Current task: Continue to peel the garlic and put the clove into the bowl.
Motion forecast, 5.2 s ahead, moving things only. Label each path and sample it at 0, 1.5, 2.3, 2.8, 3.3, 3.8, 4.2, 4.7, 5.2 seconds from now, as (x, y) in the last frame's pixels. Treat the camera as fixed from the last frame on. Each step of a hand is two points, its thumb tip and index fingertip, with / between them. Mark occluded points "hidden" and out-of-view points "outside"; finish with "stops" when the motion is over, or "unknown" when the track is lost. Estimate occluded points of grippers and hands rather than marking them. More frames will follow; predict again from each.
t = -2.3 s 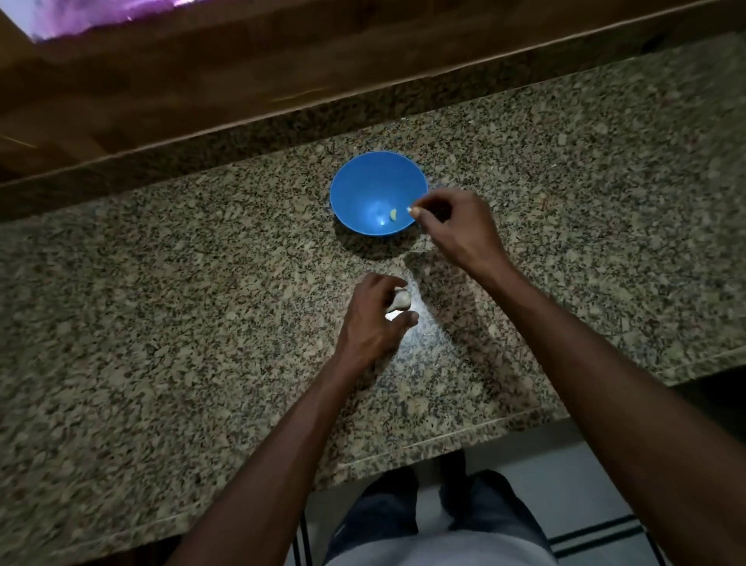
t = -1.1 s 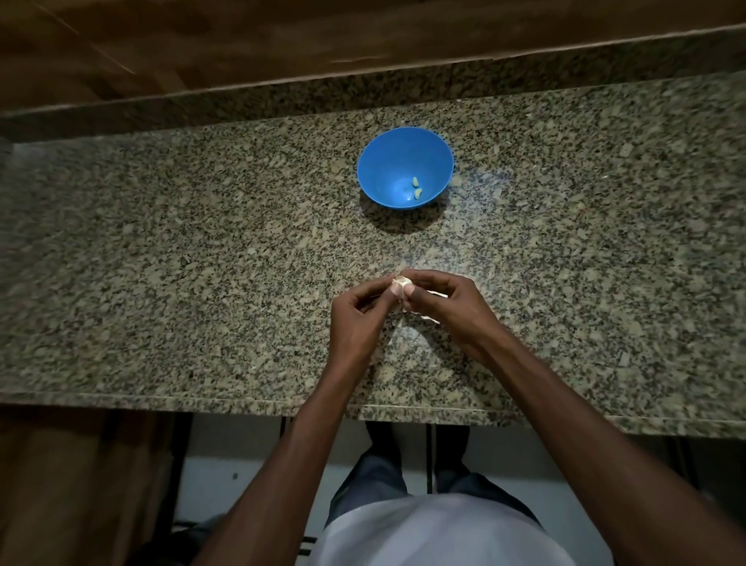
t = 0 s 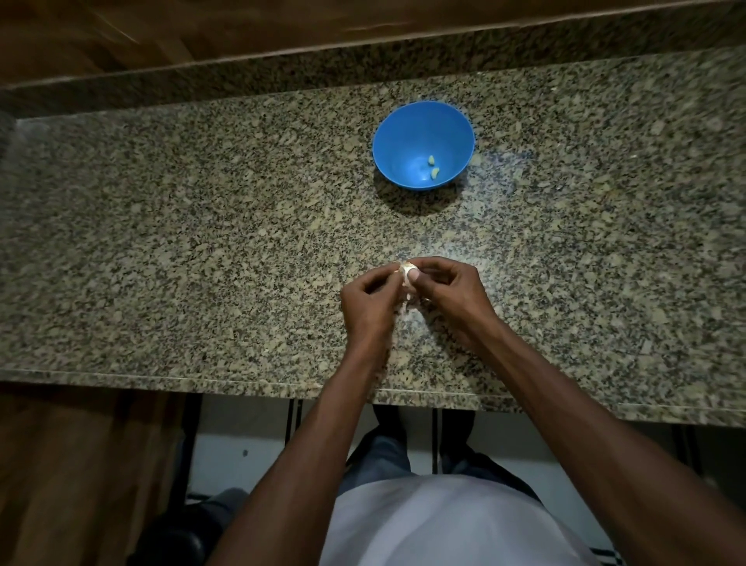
left hand: (402, 280)/(396, 268) (394, 304)/(391, 295) (406, 300)/(400, 295) (391, 298)/(385, 292) (381, 297)/(379, 280) (377, 290)/(385, 281) (381, 293)/(387, 284) (395, 291)/(396, 283) (396, 296)/(391, 287)
right hand: (410, 275)/(410, 268) (410, 286)/(408, 286) (408, 298)/(407, 291) (397, 293)/(394, 295) (418, 286)/(419, 289) (424, 298)/(425, 296) (417, 293)/(420, 297) (404, 291)/(403, 287) (401, 287)/(399, 278)

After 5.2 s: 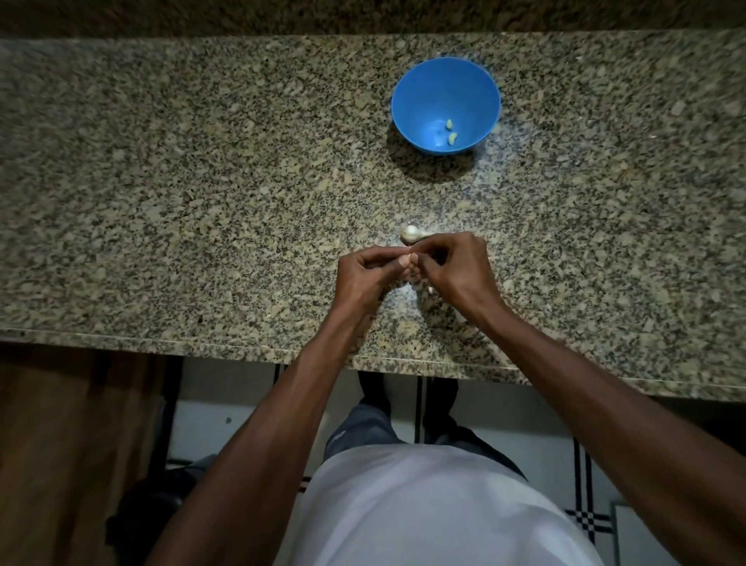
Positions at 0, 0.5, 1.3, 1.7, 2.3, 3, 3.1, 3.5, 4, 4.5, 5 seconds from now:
pale garlic clove: (410, 257) (412, 259) (409, 252) (414, 254) (410, 249) (423, 252) (421, 256) (412, 259) (408, 261) (408, 272) (408, 270)
left hand: (411, 265)/(406, 255) (409, 269)/(407, 257) (404, 256)/(403, 247) (407, 257)/(403, 251) (405, 251)/(405, 248) (399, 272)/(397, 267) (395, 281)/(396, 270) (409, 260)/(405, 252) (404, 259)/(403, 254) (399, 271)/(403, 282) (399, 266)/(406, 272)
right hand: (416, 256)/(414, 247) (424, 257)/(416, 248) (415, 258)/(413, 257) (418, 258)/(414, 255) (413, 254)/(415, 245) (423, 259)/(422, 254) (424, 264)/(423, 257) (414, 264)/(413, 257) (408, 259)/(413, 252) (419, 270)/(417, 250) (415, 274)/(411, 265)

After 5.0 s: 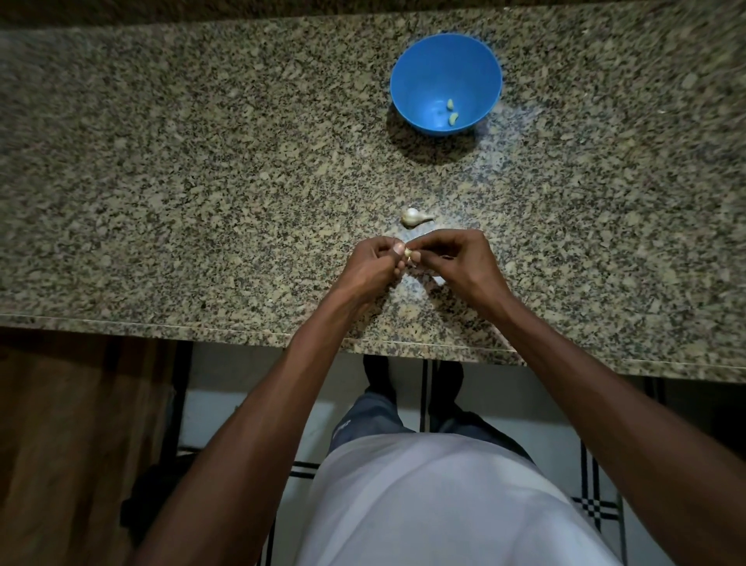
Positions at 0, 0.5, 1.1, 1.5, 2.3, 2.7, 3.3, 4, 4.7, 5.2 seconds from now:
left hand: (399, 249)/(406, 255) (389, 254)/(391, 255) (408, 253)/(402, 249) (406, 247)/(397, 244) (401, 260)/(400, 261) (397, 260)/(395, 258) (403, 259)/(405, 259) (398, 255)/(396, 233) (403, 249)/(400, 246) (399, 240)/(400, 246)
right hand: (414, 256)/(411, 247) (413, 241)/(408, 240) (416, 250)/(408, 250) (409, 242)/(412, 241) (409, 252)/(406, 247) (411, 251)/(407, 239) (417, 258)/(412, 248) (419, 257)/(419, 243) (411, 249)/(410, 245) (413, 247)/(410, 239)

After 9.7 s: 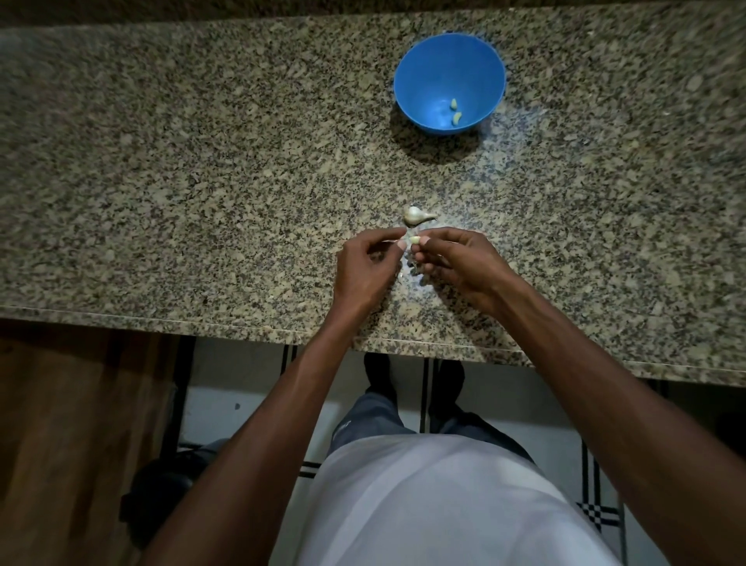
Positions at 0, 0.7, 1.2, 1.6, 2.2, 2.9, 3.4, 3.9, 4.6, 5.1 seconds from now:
pale garlic clove: (416, 239) (416, 247) (411, 248) (414, 248) (411, 240) (413, 242) (487, 205) (497, 192) stops
papery garlic peel flakes: hidden hidden hidden hidden hidden (397, 244) (411, 238) (379, 235) (415, 247) (421, 282)
left hand: (401, 243)/(401, 230) (414, 252)/(408, 245) (404, 255)/(409, 252) (397, 253)/(392, 247) (407, 244)/(404, 238) (398, 251)/(395, 243) (412, 234)/(408, 241) (374, 236)/(367, 222) (383, 250)/(400, 227) (356, 275)/(369, 252)
right hand: (422, 243)/(415, 242) (415, 249)/(416, 244) (414, 252)/(412, 242) (421, 250)/(417, 239) (418, 245)/(414, 238) (424, 242)/(411, 237) (497, 210)/(487, 200) (522, 203)/(522, 197) (448, 241)/(441, 238) (511, 305)/(500, 283)

